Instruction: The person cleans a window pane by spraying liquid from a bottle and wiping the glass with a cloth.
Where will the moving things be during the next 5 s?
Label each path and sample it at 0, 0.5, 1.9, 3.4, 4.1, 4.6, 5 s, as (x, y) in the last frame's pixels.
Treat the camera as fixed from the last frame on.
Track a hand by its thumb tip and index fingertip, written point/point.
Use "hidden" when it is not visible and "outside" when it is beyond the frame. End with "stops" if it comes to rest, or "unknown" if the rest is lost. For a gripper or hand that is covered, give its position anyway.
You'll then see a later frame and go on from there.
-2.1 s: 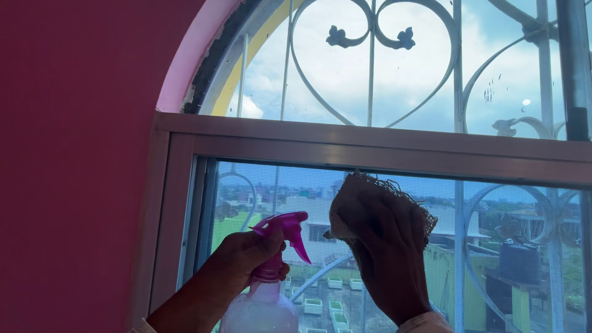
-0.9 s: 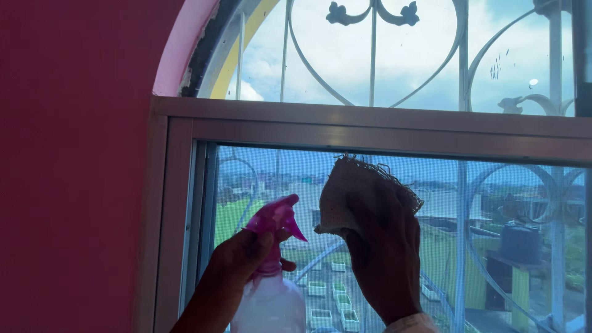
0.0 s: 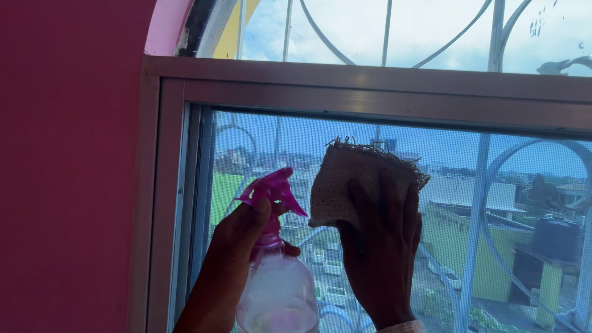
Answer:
clear spray bottle with pink trigger head: (274, 259) (258, 239) (227, 244) (225, 248) (230, 245) (244, 242) (244, 244)
frayed beige woven cloth: (364, 188) (359, 185) (343, 188) (370, 182) (353, 186) (324, 182) (326, 183)
left hand: (260, 186)/(284, 178) (250, 174)/(274, 172) (227, 187)/(256, 178) (220, 197)/(250, 183) (222, 190)/(250, 176) (238, 192)/(262, 188) (235, 198)/(266, 188)
right hand: (339, 224)/(353, 185) (322, 217)/(339, 173) (306, 216)/(304, 181) (348, 206)/(345, 172) (336, 210)/(330, 175) (307, 206)/(303, 170) (306, 207)/(304, 173)

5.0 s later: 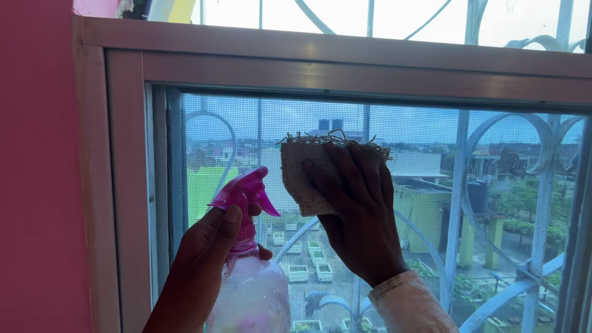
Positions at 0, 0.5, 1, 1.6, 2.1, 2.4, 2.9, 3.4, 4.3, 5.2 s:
clear spray bottle with pink trigger head: (247, 260) (244, 261) (241, 258) (258, 255) (254, 259) (253, 260) (248, 260) (244, 265) (251, 265) (278, 271)
frayed beige woven cloth: (332, 177) (334, 177) (354, 175) (407, 175) (418, 169) (368, 163) (347, 171) (354, 177) (384, 178) (381, 173)
left hand: (232, 207)/(261, 188) (231, 206)/(257, 189) (231, 191)/(256, 193) (245, 199)/(275, 183) (243, 201)/(273, 198) (241, 205)/(271, 199) (232, 208)/(259, 210) (237, 208)/(263, 213) (239, 214)/(265, 206) (261, 243)/(268, 206)
right hand: (310, 205)/(307, 168) (315, 205)/(310, 167) (335, 199)/(332, 166) (386, 204)/(388, 165) (399, 194)/(408, 160) (350, 191)/(346, 162) (327, 208)/(319, 172) (342, 212)/(328, 178) (373, 213)/(361, 178) (354, 209)/(356, 172)

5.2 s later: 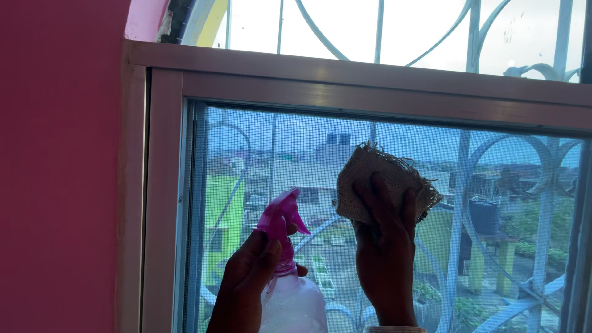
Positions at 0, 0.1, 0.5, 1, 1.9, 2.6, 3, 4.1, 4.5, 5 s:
clear spray bottle with pink trigger head: (288, 273) (289, 269) (291, 249) (287, 242) (276, 246) (266, 242) stops
frayed beige woven cloth: (385, 187) (385, 187) (385, 191) (384, 195) (360, 198) (371, 195) (385, 194) (350, 195) (351, 195) (356, 196)
left hand: (274, 245)/(280, 213) (278, 236)/(288, 212) (285, 207)/(297, 189) (280, 196)/(297, 193) (279, 193)/(298, 183) (267, 190)/(288, 174) (262, 191)/(285, 176) (270, 200)/(288, 191) (271, 196)/(290, 193) (266, 201)/(286, 187)
right hand: (359, 219)/(362, 185) (359, 220)/(361, 187) (359, 225)/(359, 196) (356, 228)/(360, 199) (335, 228)/(337, 178) (359, 222)/(345, 178) (371, 219)/(360, 178) (341, 222)/(326, 181) (346, 222)/(330, 179) (349, 219)/(334, 181)

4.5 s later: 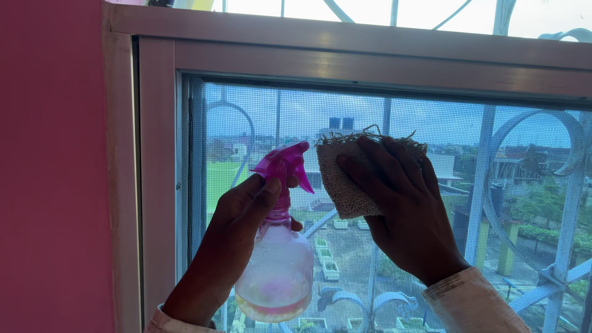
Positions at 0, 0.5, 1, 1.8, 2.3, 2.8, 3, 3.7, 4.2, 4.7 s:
clear spray bottle with pink trigger head: (276, 234) (274, 235) (280, 239) (284, 237) (286, 236) (284, 233) (286, 232) (284, 244) stops
frayed beige woven cloth: (369, 176) (374, 176) (403, 178) (422, 178) (415, 173) (411, 175) (413, 175) (429, 183) (393, 178) (384, 182)
left hand: (278, 178)/(299, 174) (273, 183)/(294, 168) (280, 186)/(301, 159) (286, 178)/(307, 160) (285, 181)/(305, 178) (282, 183)/(301, 181) (285, 184)/(302, 183) (282, 192)/(301, 193) stops
right hand: (362, 206)/(345, 158) (366, 202)/(350, 160) (389, 204)/(378, 162) (411, 206)/(400, 160) (397, 201)/(395, 155) (389, 201)/(389, 156) (391, 200)/(392, 158) (409, 208)/(408, 166) (384, 201)/(369, 164) (385, 208)/(361, 170)

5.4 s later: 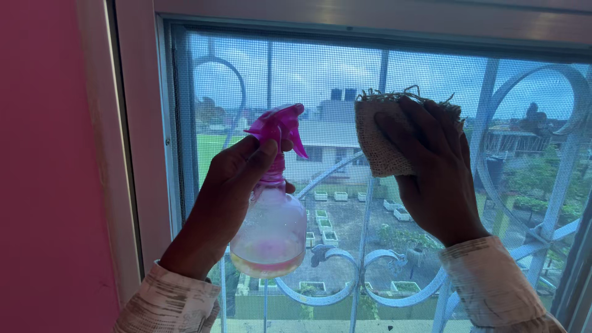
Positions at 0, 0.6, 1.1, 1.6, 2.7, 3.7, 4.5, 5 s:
clear spray bottle with pink trigger head: (269, 192) (274, 195) (273, 193) (274, 193) (297, 197) (313, 199) (356, 213) (335, 205)
frayed beige woven cloth: (408, 135) (374, 127) (368, 130) (385, 131) (424, 130) (438, 135) (451, 141) (422, 144)
left hand: (270, 144)/(291, 142) (274, 143)/(297, 143) (268, 143)/(291, 142) (270, 142)/(294, 142) (299, 144)/(317, 130) (313, 152)/(326, 154) (363, 166)/(360, 151) (334, 161)/(338, 153)
right hand: (392, 159)/(381, 120) (369, 155)/(348, 113) (364, 158)/(342, 116) (377, 160)/(364, 118) (407, 155)/(404, 107) (424, 161)/(421, 117) (438, 168)/(435, 120) (378, 184)/(404, 122)

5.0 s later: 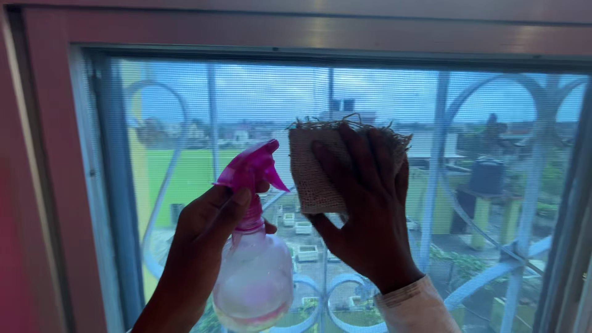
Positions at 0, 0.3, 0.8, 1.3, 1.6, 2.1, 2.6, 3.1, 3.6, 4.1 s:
clear spray bottle with pink trigger head: (252, 240) (261, 241) (260, 237) (267, 235) (258, 247) (238, 248) (234, 252) (241, 248) (237, 248) (238, 252)
frayed beige woven cloth: (345, 168) (341, 173) (343, 171) (363, 166) (368, 178) (365, 172) (342, 174) (340, 177) (349, 179) (365, 180)
left hand: (244, 192)/(262, 180) (254, 200)/(272, 194) (249, 190)/(274, 187) (267, 186)/(288, 163) (259, 193)/(285, 162) (235, 193)/(263, 166) (233, 194)/(262, 177) (238, 195)/(261, 186) (232, 196)/(258, 187) (233, 198)/(258, 187)
right hand: (305, 212)/(320, 147) (311, 206)/(317, 155) (325, 196)/(321, 157) (345, 196)/(337, 149) (355, 204)/(344, 159) (346, 201)/(342, 155) (331, 206)/(319, 154) (323, 207)/(315, 161) (335, 209)/(325, 160) (344, 210)/(341, 161)

